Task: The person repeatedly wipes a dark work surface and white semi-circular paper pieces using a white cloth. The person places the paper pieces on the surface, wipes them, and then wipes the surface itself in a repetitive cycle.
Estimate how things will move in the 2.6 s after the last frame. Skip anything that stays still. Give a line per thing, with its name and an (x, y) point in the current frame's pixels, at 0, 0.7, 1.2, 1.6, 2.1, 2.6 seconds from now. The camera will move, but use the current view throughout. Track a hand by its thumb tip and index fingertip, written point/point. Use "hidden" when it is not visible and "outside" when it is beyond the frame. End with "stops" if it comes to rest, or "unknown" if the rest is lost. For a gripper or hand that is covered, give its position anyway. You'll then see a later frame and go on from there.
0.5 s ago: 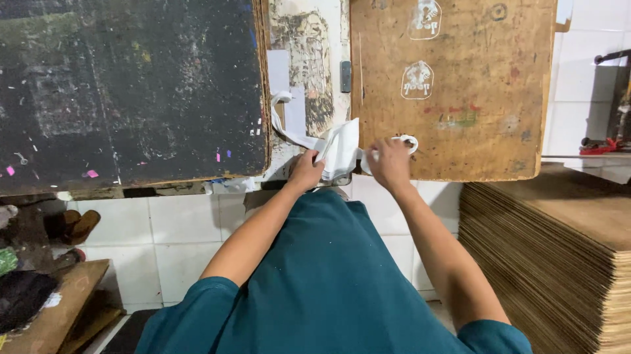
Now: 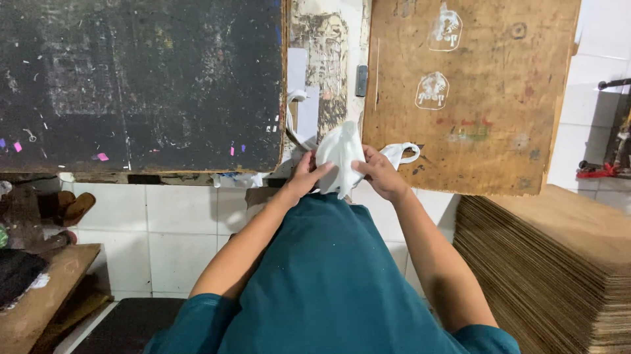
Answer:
stack of white semi-circular paper pieces: (340, 159) (346, 159) (339, 146) (337, 143) stops
left hand: (335, 163)/(325, 156) (331, 157)/(337, 157) (315, 145)/(309, 132) (316, 175)/(308, 153) (294, 180)/(289, 169) (289, 191)/(285, 179)
right hand: (350, 162)/(352, 146) (361, 159)/(364, 148) (365, 152)/(368, 141) (370, 157)/(371, 137) (315, 168)/(312, 154) (317, 163)/(318, 157)

